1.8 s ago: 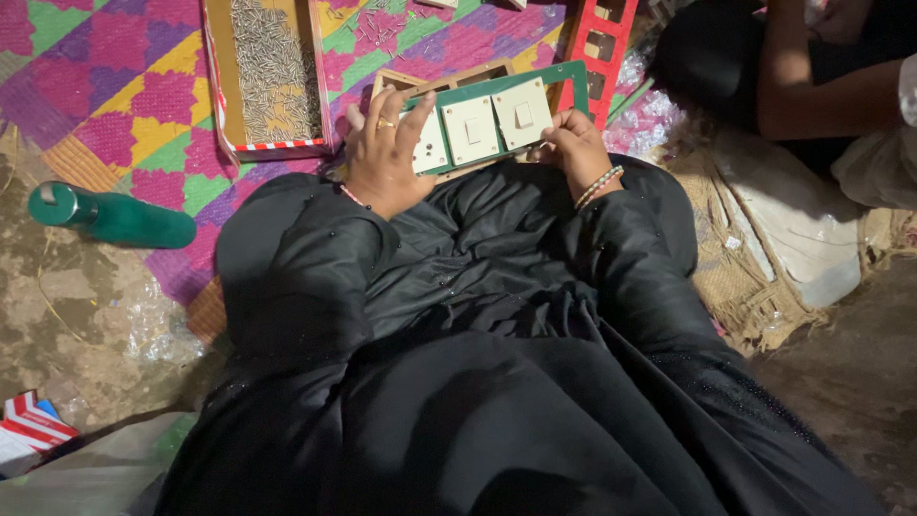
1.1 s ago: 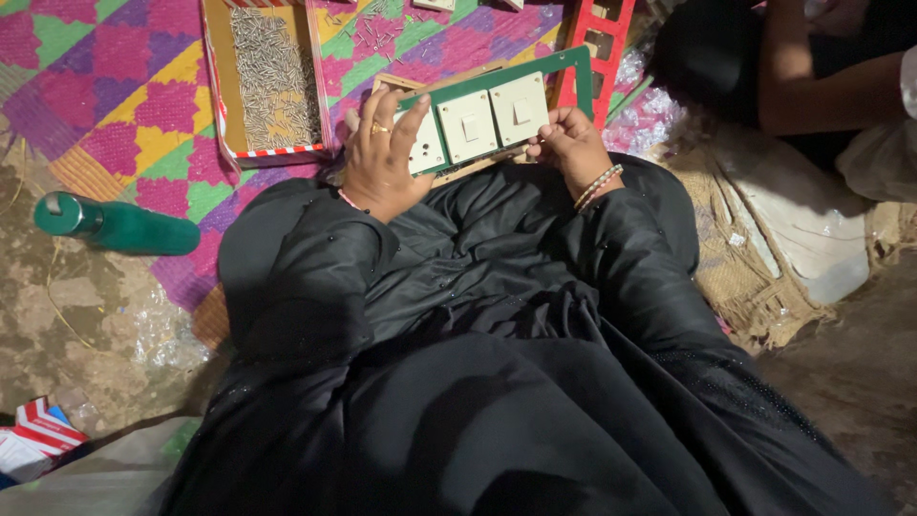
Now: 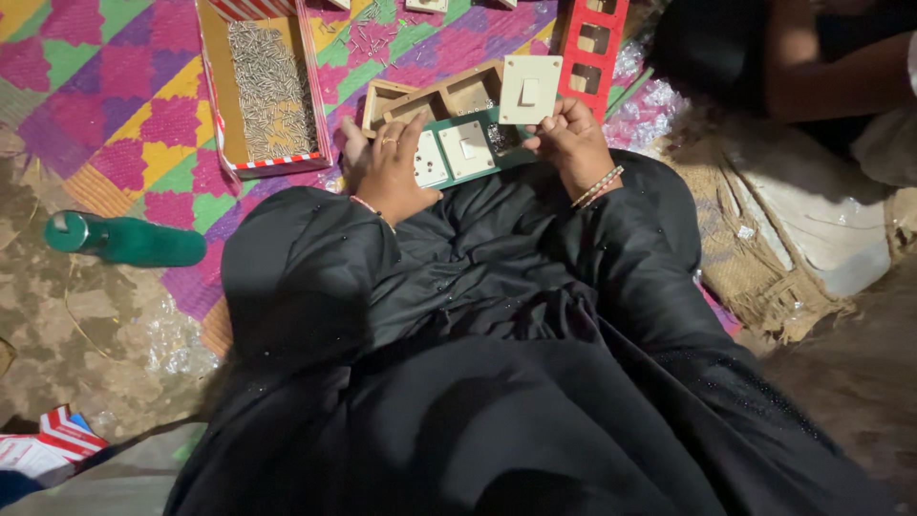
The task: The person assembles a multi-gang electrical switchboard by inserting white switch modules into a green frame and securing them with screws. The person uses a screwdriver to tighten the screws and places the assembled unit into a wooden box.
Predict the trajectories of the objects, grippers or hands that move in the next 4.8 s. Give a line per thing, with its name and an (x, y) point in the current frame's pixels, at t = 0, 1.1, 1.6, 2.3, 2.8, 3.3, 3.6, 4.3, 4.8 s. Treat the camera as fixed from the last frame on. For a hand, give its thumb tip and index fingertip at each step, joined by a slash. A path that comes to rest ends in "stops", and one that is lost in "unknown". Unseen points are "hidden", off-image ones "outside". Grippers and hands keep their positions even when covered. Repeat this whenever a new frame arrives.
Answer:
green switchboard frame with white modules: (483, 145) (482, 149) (476, 155) (451, 173) stops
white square switch module: (529, 90) (520, 88) (506, 111) (422, 251) (411, 258) (401, 262) (407, 265) (414, 261) (417, 261)
left hand: (435, 193)/(422, 111) (420, 208)/(411, 133) (395, 155)/(365, 124) (301, 180)/(300, 173) (237, 176)/(229, 172) (278, 196)/(265, 194) (297, 233)/(294, 224) (307, 224)/(306, 219) (297, 205)/(300, 198)
right hand: (547, 118)/(548, 116) (537, 123)/(537, 115) (520, 135)/(525, 126) (451, 255)/(449, 251) (443, 259)/(441, 257) (436, 267)/(433, 262) (437, 272)/(436, 265) (442, 272)/(440, 262) (444, 275)/(442, 266)

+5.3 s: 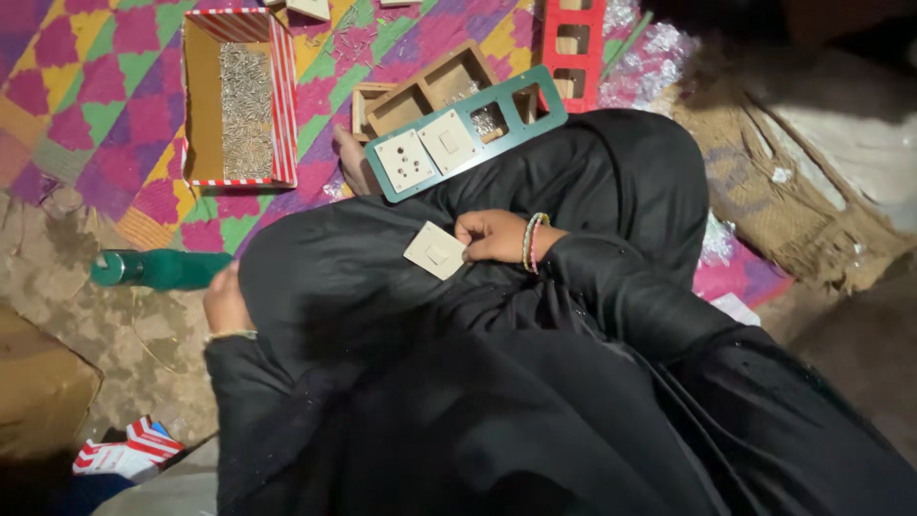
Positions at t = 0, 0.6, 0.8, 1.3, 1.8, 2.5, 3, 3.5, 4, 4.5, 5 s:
green switchboard frame with white modules: (467, 133) (467, 133) (467, 133) (467, 133) (467, 133) (467, 133) (467, 133) (467, 133) (444, 145) (370, 111) (207, 150)
white square switch module: (436, 251) (495, 269) (514, 264) (497, 258) (501, 255) (473, 275) (464, 266) (446, 276) (438, 282) (435, 281) (430, 278)
left hand: (239, 261)/(247, 260) (236, 343)/(245, 344) (192, 377)/(201, 374) (236, 350)/(244, 345) (324, 204)/(331, 204) (342, 195)/(345, 194) (247, 297)/(246, 297) (317, 195)/(280, 160) (404, 195)/(411, 118) (362, 157)/(320, 92) (230, 162)/(162, 136)
right hand: (465, 258)/(466, 248) (530, 281)/(528, 271) (547, 275)/(542, 265) (526, 270)/(510, 257) (529, 267)/(514, 257) (503, 279)/(497, 271) (497, 272)/(499, 268) (480, 281)/(481, 275) (473, 289)/(472, 281) (470, 287)/(467, 281) (466, 284)/(462, 279)

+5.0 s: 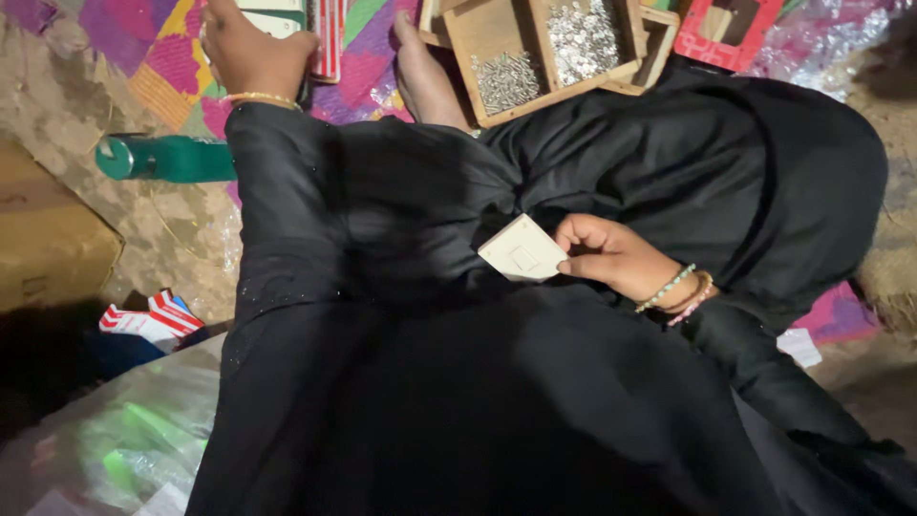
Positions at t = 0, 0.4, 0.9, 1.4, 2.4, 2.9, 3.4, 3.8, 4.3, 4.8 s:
green switchboard frame with white modules: (279, 17) (286, 11) outside outside stops
white square switch module: (521, 249) (521, 252) (516, 254) (512, 252) (513, 253) (514, 251) (515, 248) (511, 255) (530, 253) (548, 194)
two-compartment wooden screw tray: (542, 52) (542, 52) (542, 52) (542, 52) outside outside outside stops
left hand: (305, 39)/outside (310, 31)/outside (314, 31)/outside (404, 19)/(375, 9) outside unknown
right hand: (562, 268)/(559, 260) (561, 270)/(558, 262) (557, 272)/(554, 264) (548, 272)/(549, 264) (550, 276)/(552, 265) (554, 271)/(552, 257) (553, 269)/(552, 259) (549, 278)/(548, 270) (568, 271)/(566, 262) (593, 218)/(595, 209)

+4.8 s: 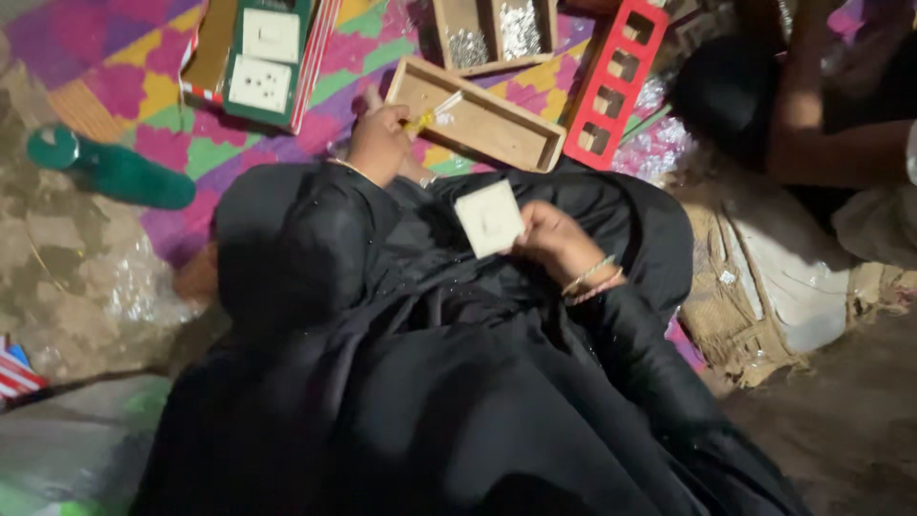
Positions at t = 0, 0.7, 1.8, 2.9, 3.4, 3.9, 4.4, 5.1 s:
white square switch module: (490, 219) (485, 165) (499, 168) (491, 170) (479, 179) (482, 166) (517, 147) (481, 171)
yellow-handled screwdriver: (426, 120) (458, 141) (454, 166) (457, 170) (460, 166) (461, 163) (460, 166) (445, 145)
left hand: (421, 145)/(415, 114) (470, 158)/(463, 154) (456, 171)/(443, 164) (459, 174)/(450, 176) (460, 173)/(451, 176) (464, 167)/(452, 168) (463, 170)/(453, 171) (459, 162)/(446, 147)
right hand: (522, 237)/(522, 233) (492, 184)/(492, 164) (495, 166)/(498, 162) (487, 178)/(495, 157) (484, 184)/(490, 160) (475, 177)/(486, 160) (521, 138)/(519, 141) (485, 174)/(484, 161)

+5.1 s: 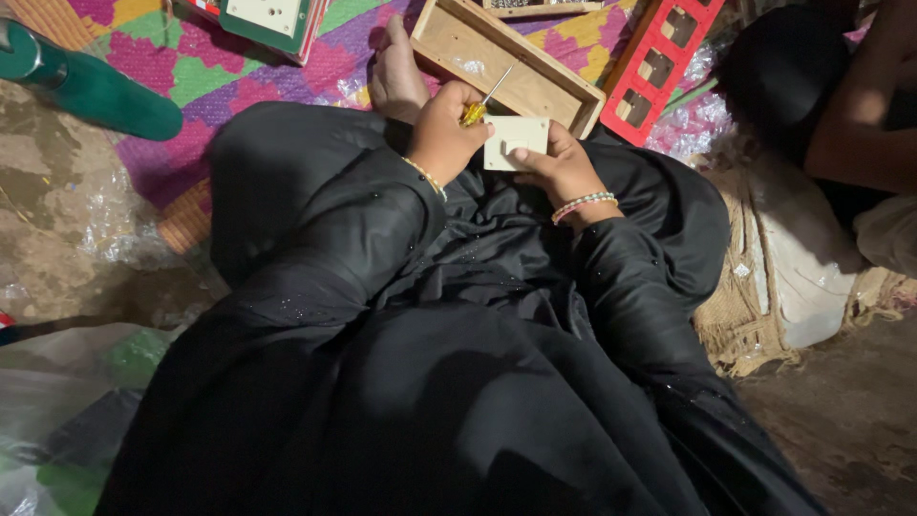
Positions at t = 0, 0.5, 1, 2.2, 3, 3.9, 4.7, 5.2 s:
white square switch module: (516, 143) (527, 139) (520, 144) (552, 121) (525, 137) (571, 108) (538, 132) (515, 151)
yellow-handled screwdriver: (480, 105) (488, 120) (483, 139) (492, 129) (491, 133) (501, 136) (490, 134) (489, 108)
left hand: (492, 128)/(481, 107) (496, 129)/(480, 120) (491, 142)/(475, 137) (497, 136)/(481, 129) (496, 141)/(480, 137) (504, 146)/(489, 139) (506, 151)/(493, 130) (493, 130)/(490, 106)
right hand: (521, 149)/(521, 132) (518, 145)/(533, 132) (516, 148)/(538, 135) (553, 121)/(561, 115) (511, 154)/(533, 131) (566, 119)/(587, 97) (541, 134)/(550, 115) (511, 156)/(507, 133)

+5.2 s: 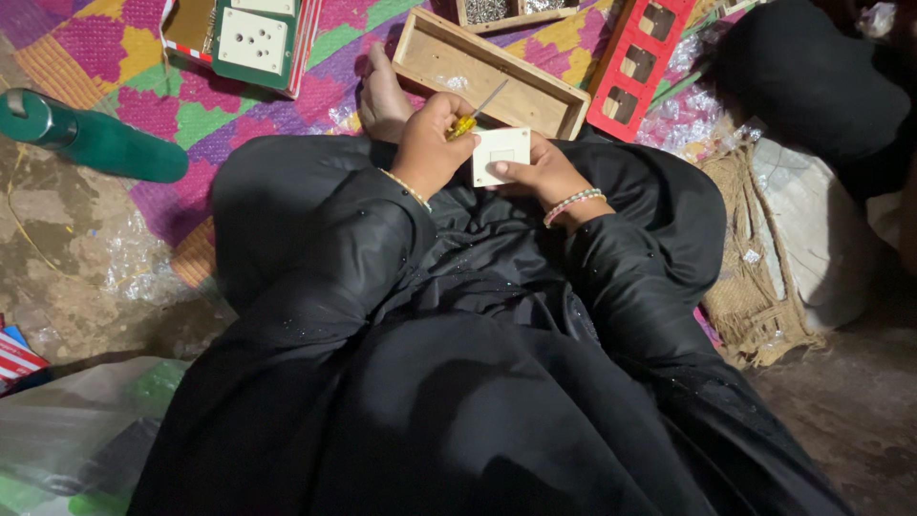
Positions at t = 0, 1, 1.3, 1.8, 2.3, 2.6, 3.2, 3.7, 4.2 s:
white square switch module: (502, 156) (519, 145) (514, 141) (493, 152) (508, 138) (510, 132) (507, 134) (560, 95) (552, 100)
yellow-handled screwdriver: (471, 118) (471, 145) (474, 144) (473, 141) (481, 136) (482, 137) (481, 133) (491, 136) (356, 43)
left hand: (478, 138)/(472, 115) (479, 152)/(461, 147) (479, 154)/(461, 148) (476, 149)/(461, 141) (483, 142)/(468, 147) (484, 141)/(469, 146) (485, 140)/(469, 145) (485, 147)/(470, 150) (362, 51)/(341, 53)
right hand: (497, 163)/(492, 140) (520, 136)/(524, 130) (508, 143)/(517, 133) (486, 165)/(499, 142) (503, 144)/(519, 126) (504, 140)/(519, 124) (505, 140)/(515, 121) (554, 103)/(571, 95) (559, 93)/(562, 89)

